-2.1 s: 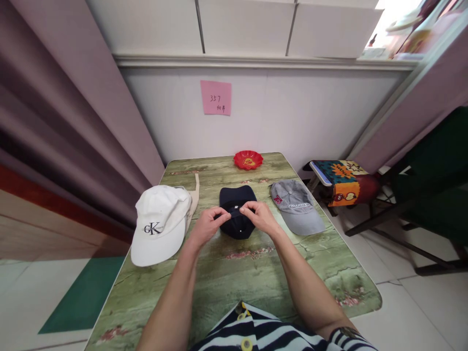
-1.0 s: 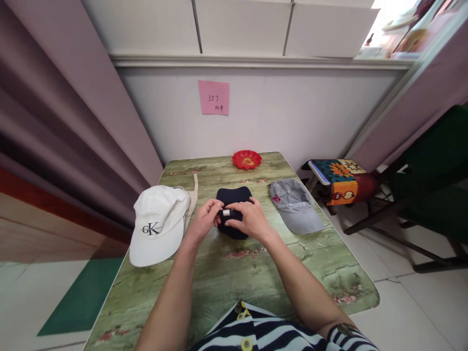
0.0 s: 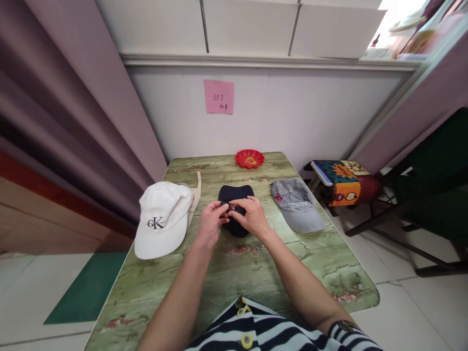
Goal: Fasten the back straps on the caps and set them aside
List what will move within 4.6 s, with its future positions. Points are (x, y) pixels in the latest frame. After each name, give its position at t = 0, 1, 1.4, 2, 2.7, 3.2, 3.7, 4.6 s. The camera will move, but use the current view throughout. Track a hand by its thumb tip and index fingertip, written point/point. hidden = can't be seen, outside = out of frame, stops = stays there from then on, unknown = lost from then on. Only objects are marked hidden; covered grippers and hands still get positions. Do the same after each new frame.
left hand: (230, 205)/(224, 206) (227, 206)/(221, 207) (229, 208)/(224, 205) (232, 207)/(228, 208) (230, 205)/(224, 207) (233, 211)/(228, 212) (234, 213)/(231, 214) (235, 212)/(232, 214)
right hand: (229, 212)/(229, 204) (231, 210)/(231, 206) (238, 206)/(236, 209) (230, 211)/(230, 206) (231, 211)/(230, 207) (238, 212)/(231, 202) (242, 212)/(237, 216) (236, 212)/(236, 213)

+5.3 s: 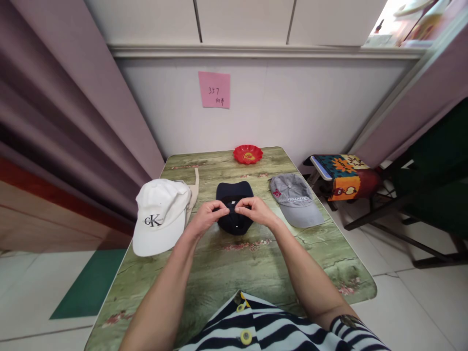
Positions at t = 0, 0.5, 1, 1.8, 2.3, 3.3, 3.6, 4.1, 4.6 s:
navy baseball cap: (235, 208) (234, 207) (233, 208) (234, 209) (234, 210) (234, 211) (234, 216) (225, 220) (231, 244)
left hand: (230, 210)/(226, 215) (224, 211)/(220, 216) (217, 203)/(220, 214) (226, 216)/(223, 220) (225, 218)/(222, 220) (209, 219)/(219, 204) (211, 221)/(219, 215) (188, 215)/(196, 205) (181, 224)/(207, 207)
right hand: (236, 210)/(236, 213) (241, 209)/(244, 214) (247, 201)/(244, 211) (241, 214)/(244, 219) (234, 217)/(235, 219) (263, 209)/(250, 199) (258, 211)/(250, 209) (254, 203)/(250, 202) (263, 214)/(245, 211)

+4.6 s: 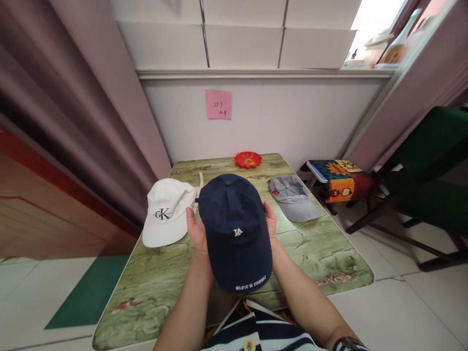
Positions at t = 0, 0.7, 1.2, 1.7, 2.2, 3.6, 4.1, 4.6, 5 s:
navy baseball cap: (234, 228) (240, 234) (217, 229) (278, 168) (299, 188) (292, 191) stops
left hand: (190, 210)/(213, 196) (193, 219)/(222, 206) (184, 214)/(201, 202) (239, 231)/(243, 231) (244, 235)/(245, 232) (245, 239)/(245, 237) (161, 199)/(152, 198) (157, 198)/(157, 200) (152, 187)/(150, 190)
right hand: (262, 202)/(246, 200) (275, 204)/(252, 203) (252, 240)/(247, 235) (302, 184)/(299, 180) (321, 202)/(323, 201) (290, 214)/(308, 197) (259, 223)/(260, 214) (252, 219)/(251, 217) (212, 214)/(212, 209)

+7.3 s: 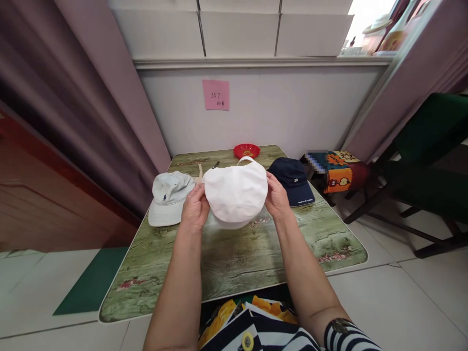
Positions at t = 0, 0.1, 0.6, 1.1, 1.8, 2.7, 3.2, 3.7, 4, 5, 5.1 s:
left hand: (207, 185)/(207, 183) (210, 181)/(207, 177) (214, 201)/(217, 198) (214, 202)/(214, 195) (224, 204)/(222, 197) (227, 202)/(219, 201) (230, 204)/(222, 205) (222, 201)/(218, 202) (223, 201)/(217, 201) (223, 201)/(222, 200) (224, 201)/(223, 200)
right hand: (263, 178)/(262, 173) (264, 176)/(264, 170) (263, 193)/(257, 189) (238, 198)/(237, 195) (246, 194)/(245, 194) (233, 197)/(230, 200) (229, 198)/(229, 198) (235, 195)/(234, 195) (236, 199)/(232, 199) (232, 201)/(231, 203) (232, 200)/(230, 203)

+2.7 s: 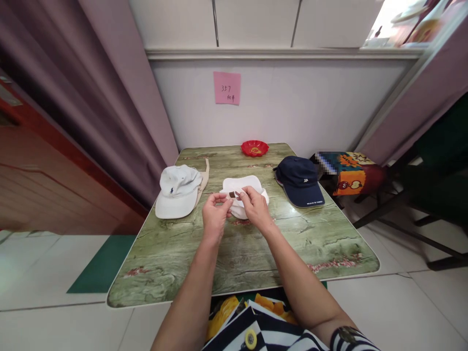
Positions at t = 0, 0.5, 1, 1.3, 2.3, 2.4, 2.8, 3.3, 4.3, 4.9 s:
right hand: (241, 194)/(238, 196) (237, 194)/(237, 195) (243, 192)/(242, 192) (244, 196)/(240, 195) (239, 197)/(238, 199) (239, 197)/(237, 199) (242, 197)/(241, 194) (245, 197)/(241, 199) (261, 189)/(256, 188) (249, 197)/(246, 198)

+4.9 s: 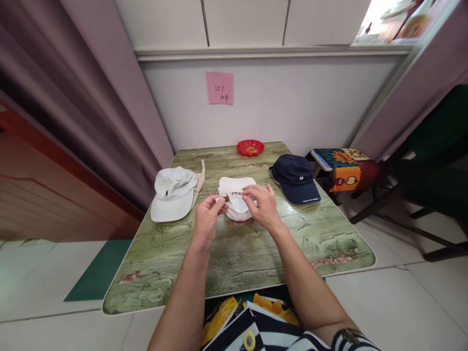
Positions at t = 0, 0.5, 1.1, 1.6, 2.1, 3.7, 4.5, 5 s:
left hand: (226, 199)/(224, 198) (229, 199)/(226, 198) (225, 196)/(223, 196) (228, 195)/(225, 196) (234, 197)/(231, 198) (227, 202)/(224, 199) (228, 202)/(231, 201) (233, 202)/(232, 207)
right hand: (244, 197)/(241, 198) (242, 197)/(238, 199) (249, 194)/(245, 192) (248, 195)/(245, 196) (233, 200)/(233, 197) (248, 197)/(247, 197) (246, 200)/(244, 202) (233, 203)/(233, 204)

